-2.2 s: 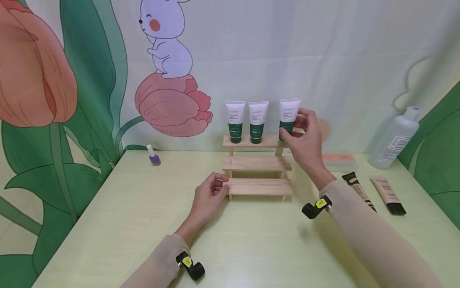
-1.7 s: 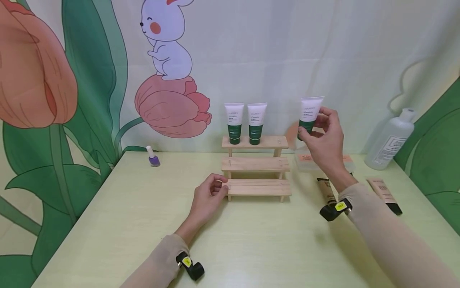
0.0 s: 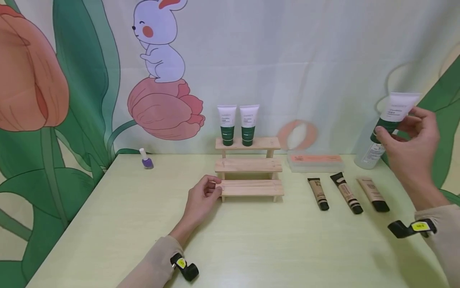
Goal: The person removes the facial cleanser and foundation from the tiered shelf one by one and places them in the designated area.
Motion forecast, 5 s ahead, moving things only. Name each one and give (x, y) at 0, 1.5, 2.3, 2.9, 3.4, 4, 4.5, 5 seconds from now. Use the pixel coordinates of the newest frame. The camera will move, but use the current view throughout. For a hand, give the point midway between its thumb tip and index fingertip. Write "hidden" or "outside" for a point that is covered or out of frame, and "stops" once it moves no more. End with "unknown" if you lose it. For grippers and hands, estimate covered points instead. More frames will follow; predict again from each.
white and green facial cleanser tube: (393, 118) (413, 212) (397, 238) (403, 238) stops
right hand: (377, 120) (398, 203) (386, 229) (392, 231) (393, 217) (378, 197) (340, 173) (306, 148)

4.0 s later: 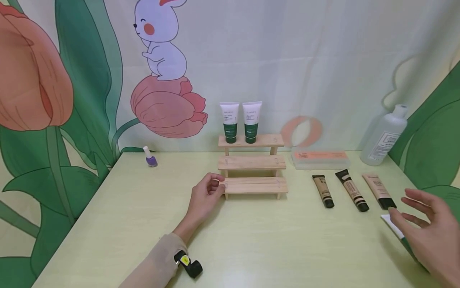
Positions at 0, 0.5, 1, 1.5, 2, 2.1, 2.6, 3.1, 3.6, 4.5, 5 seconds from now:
white and green facial cleanser tube: (252, 122) (252, 122) (252, 122) (252, 122) (252, 122) (252, 122) (251, 122) (251, 122) (255, 122) (311, 104) (339, 105)
right hand: (385, 194) (345, 170) (311, 146) (286, 131) (269, 125) (265, 124) (251, 123) (251, 123) (254, 122) (304, 106) (331, 107)

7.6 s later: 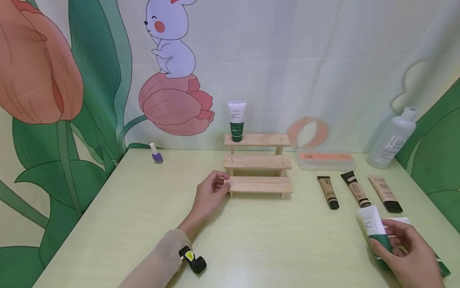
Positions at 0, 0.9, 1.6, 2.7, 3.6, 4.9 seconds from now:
right hand: (364, 222) (372, 224) (369, 220) (293, 145) (249, 121) (238, 122)

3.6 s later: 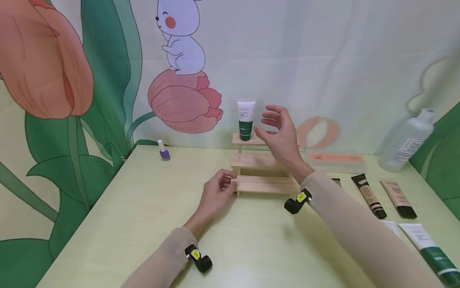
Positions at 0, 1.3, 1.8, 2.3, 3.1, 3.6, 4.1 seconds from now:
white and green facial cleanser tube: (246, 120) (247, 120) (266, 113) (290, 110) (327, 109) (345, 130) (356, 167)
right hand: (258, 120) (246, 121) (264, 115) (285, 112) (319, 112) (334, 132) (344, 167)

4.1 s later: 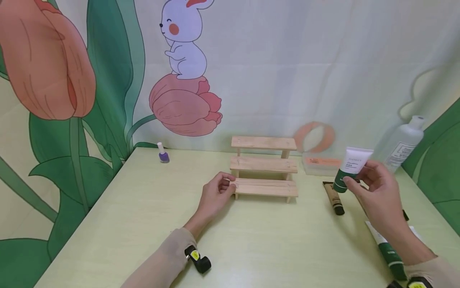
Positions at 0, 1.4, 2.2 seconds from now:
white and green facial cleanser tube: (351, 170) (350, 219) (346, 239)
right hand: (339, 170) (339, 213) (337, 227)

